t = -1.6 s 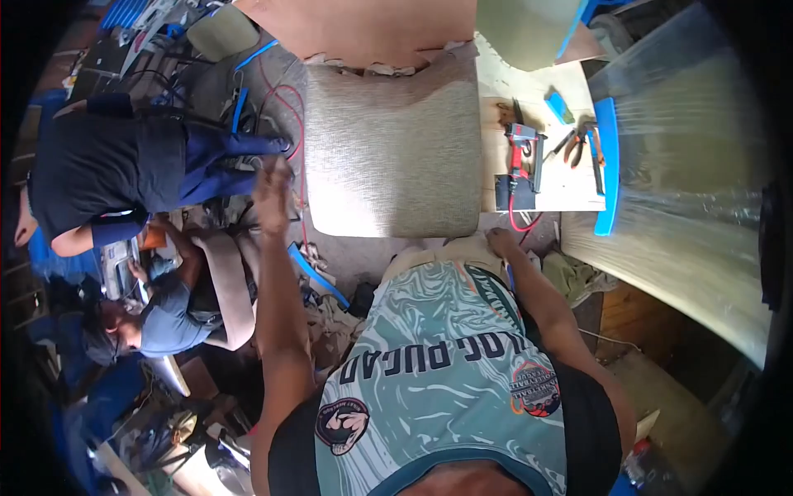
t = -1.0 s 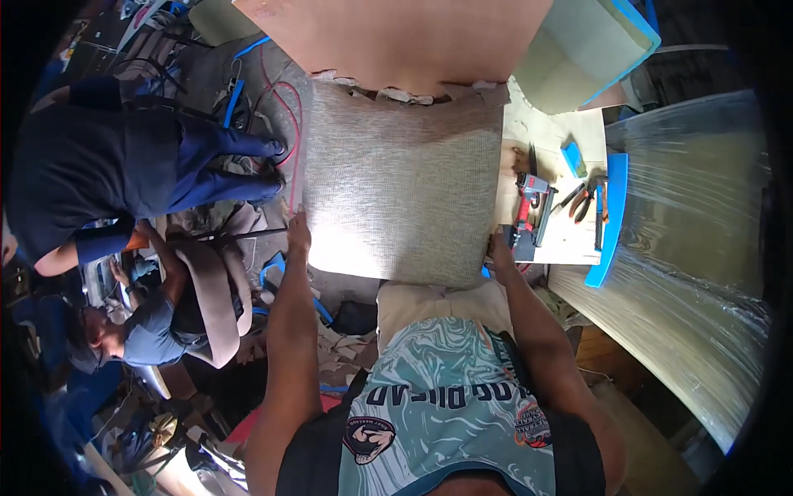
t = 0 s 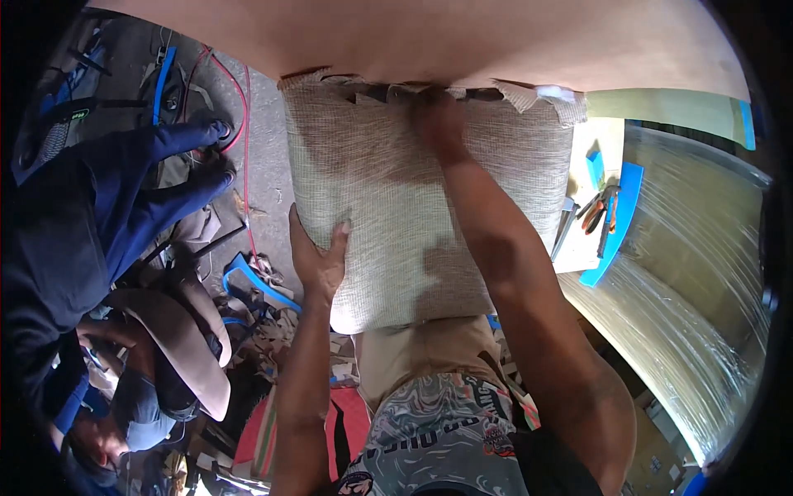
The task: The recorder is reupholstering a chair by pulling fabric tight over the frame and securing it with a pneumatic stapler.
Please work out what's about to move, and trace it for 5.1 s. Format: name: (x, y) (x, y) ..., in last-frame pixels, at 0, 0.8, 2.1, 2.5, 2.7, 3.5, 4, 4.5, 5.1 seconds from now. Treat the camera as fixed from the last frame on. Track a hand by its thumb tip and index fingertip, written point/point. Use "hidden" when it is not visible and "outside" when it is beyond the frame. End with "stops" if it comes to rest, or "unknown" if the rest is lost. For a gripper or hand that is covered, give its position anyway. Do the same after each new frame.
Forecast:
left hand: (347, 224)/(303, 201) (409, 127)/(409, 93) (395, 88)/(389, 90) (388, 91)/(380, 85) (391, 84)/(382, 76) (393, 86)/(386, 81) (393, 84)/(384, 78) (377, 114)/(386, 93) (396, 100)/(385, 103)
right hand: (405, 100)/(418, 97) (431, 129)/(433, 123) (403, 115)/(411, 109) (395, 172)/(392, 173) (474, 282)/(465, 273) (401, 114)/(409, 113) (415, 145)/(414, 142) (420, 117)/(419, 113) (432, 169)/(425, 169)

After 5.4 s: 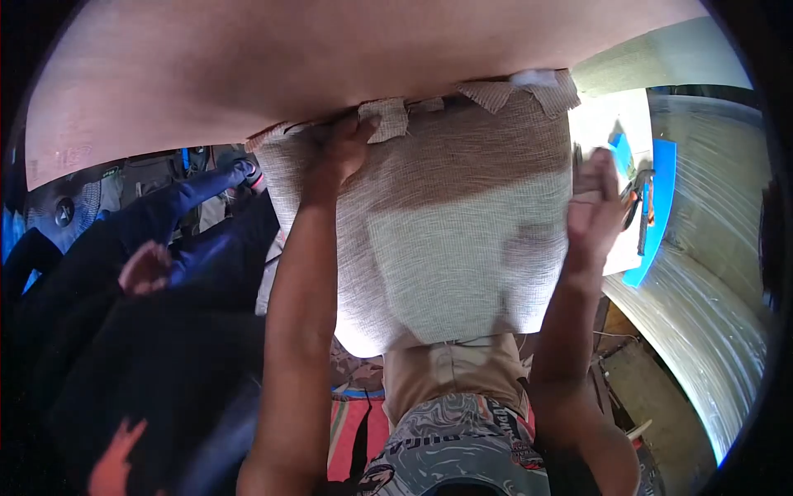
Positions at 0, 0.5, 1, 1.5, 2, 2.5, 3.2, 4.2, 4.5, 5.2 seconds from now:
left hand: (379, 117)/(368, 112) (375, 117)/(373, 116) (394, 185)/(402, 167) (376, 170)/(377, 161) (366, 160)/(368, 150) (377, 155)/(376, 146) (374, 156)/(375, 142) (382, 146)/(385, 132) (387, 182)/(383, 153) (392, 172)/(376, 141)
right hand: (619, 166)/(601, 150) (401, 135)/(397, 131) (406, 138)/(407, 124) (380, 155)/(385, 136) (381, 155)/(383, 137) (385, 156)/(387, 138) (388, 155)/(390, 141) (381, 190)/(385, 159) (388, 199)/(396, 188) (399, 153)/(395, 134)

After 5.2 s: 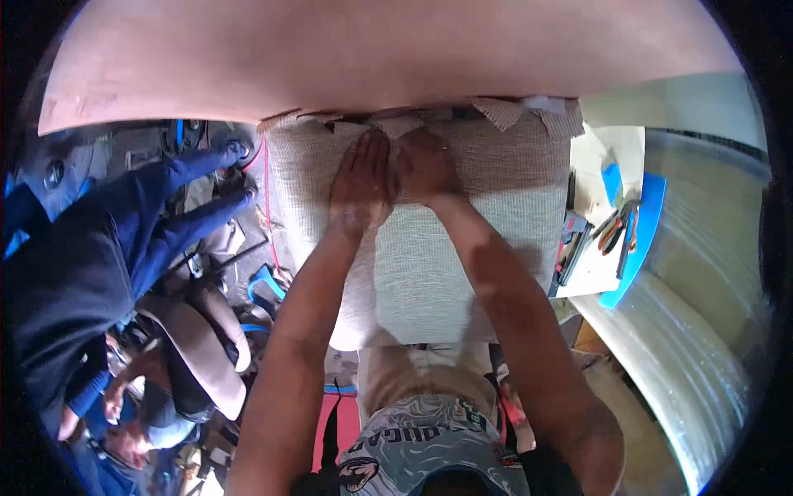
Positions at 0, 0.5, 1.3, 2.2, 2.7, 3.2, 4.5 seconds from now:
red and gray pneumatic stapler: (571, 242) (571, 242) (571, 242) (571, 242) (571, 242) (571, 242) (555, 219)
left hand: (392, 173)/(380, 140) (402, 175)/(395, 144) (389, 174)/(386, 150) (392, 163)/(387, 127) (388, 166)/(386, 134) (392, 154)/(390, 132) (396, 135)/(391, 115)
right hand: (401, 155)/(399, 137) (409, 137)/(408, 120) (395, 158)/(397, 141) (388, 157)/(397, 132) (382, 151)/(392, 129) (396, 167)/(401, 149) (582, 242)/(586, 231)

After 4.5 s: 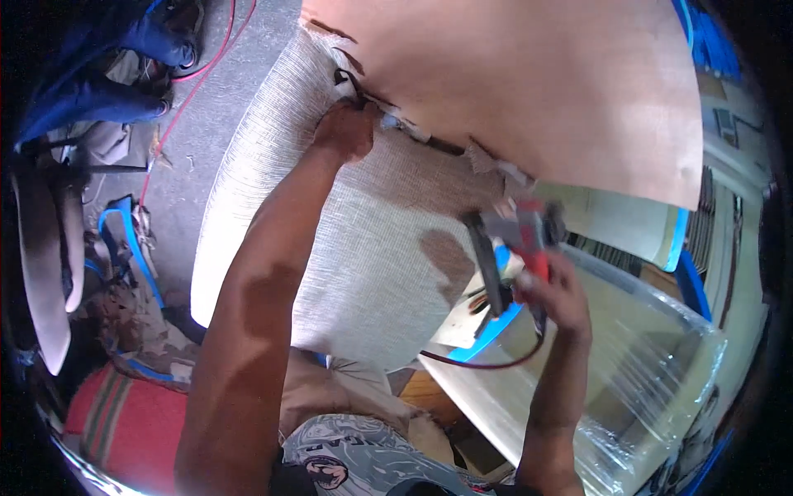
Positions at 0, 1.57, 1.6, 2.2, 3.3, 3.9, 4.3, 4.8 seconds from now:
red and gray pneumatic stapler: (520, 248) (391, 145) (390, 145) (397, 132) (403, 115) (406, 117) (402, 119) (434, 119)
left hand: (363, 129)/(369, 110) (378, 112)/(376, 115) (378, 110)/(375, 115) (374, 105)/(375, 110) (373, 164)/(370, 128) (389, 160)/(377, 126) (383, 160)/(370, 125) (381, 160)/(368, 127)
right hand: (518, 276)/(517, 271) (401, 169)/(410, 151) (399, 169)/(408, 151) (400, 153)/(412, 136) (403, 137)/(417, 124) (408, 138)/(423, 124) (404, 140)/(416, 124) (437, 151)/(448, 137)

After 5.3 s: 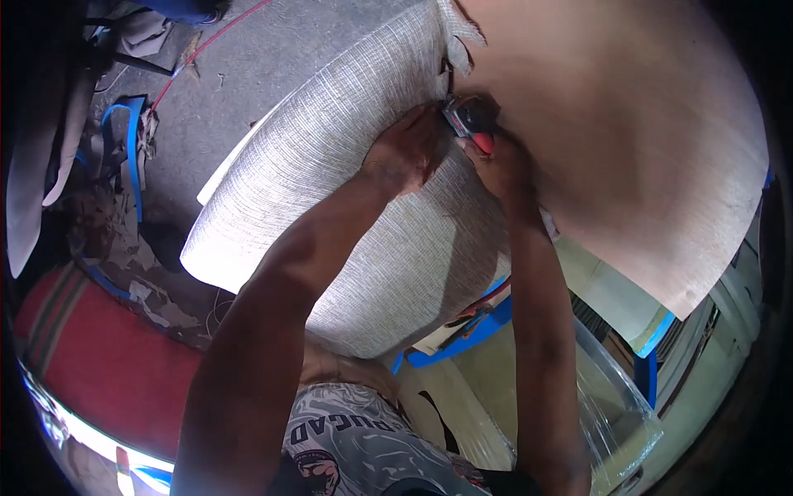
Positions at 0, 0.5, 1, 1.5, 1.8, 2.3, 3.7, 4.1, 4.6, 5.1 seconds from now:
beige woven chair upholstery: (359, 205) (361, 199) (358, 199) (375, 198) stops
red and gray pneumatic stapler: (472, 124) (466, 124) (536, 184) (528, 327) (463, 297) (437, 283) stops
left hand: (433, 163)/(438, 124) (431, 163)/(434, 126) (423, 157)/(427, 117) (443, 146)/(443, 122) (425, 103)/(425, 88) (428, 148)/(424, 122) (440, 145)/(421, 118) (445, 138)/(412, 105) (436, 141)/(413, 119) (427, 130)/(416, 117)
right hand: (462, 145)/(476, 138) (458, 143)/(473, 134) (519, 213)/(530, 184) (517, 340)/(512, 338) (455, 307)/(467, 297) (431, 294)/(448, 285) (419, 285)/(438, 281) stops

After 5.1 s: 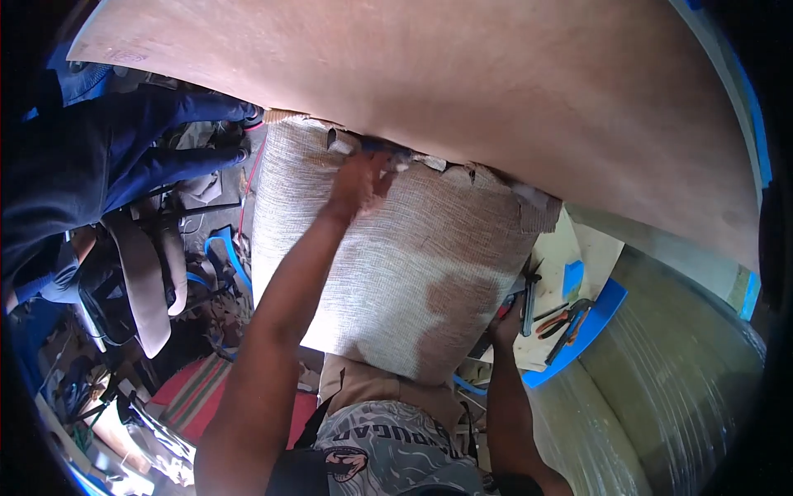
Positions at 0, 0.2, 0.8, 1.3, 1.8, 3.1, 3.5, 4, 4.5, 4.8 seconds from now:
red and gray pneumatic stapler: (517, 300) (512, 307) (504, 310) stops
left hand: (393, 172)/(385, 164) (381, 145)/(380, 136) (368, 136)/(379, 134) (371, 134)/(380, 135) (368, 134)/(378, 134) (389, 157)/(392, 150) (377, 146)/(387, 140) (376, 146)/(383, 144) (379, 152)/(383, 151) (369, 135)/(371, 136)
right hand: (494, 308)/(518, 295) (512, 309)/(531, 300) (403, 176)/(406, 167) (398, 164)/(401, 158) (395, 231)/(396, 236) (405, 177)/(404, 166) (412, 181)/(415, 171) (402, 169)/(404, 161) (406, 169)/(410, 172) (564, 253)/(565, 245)

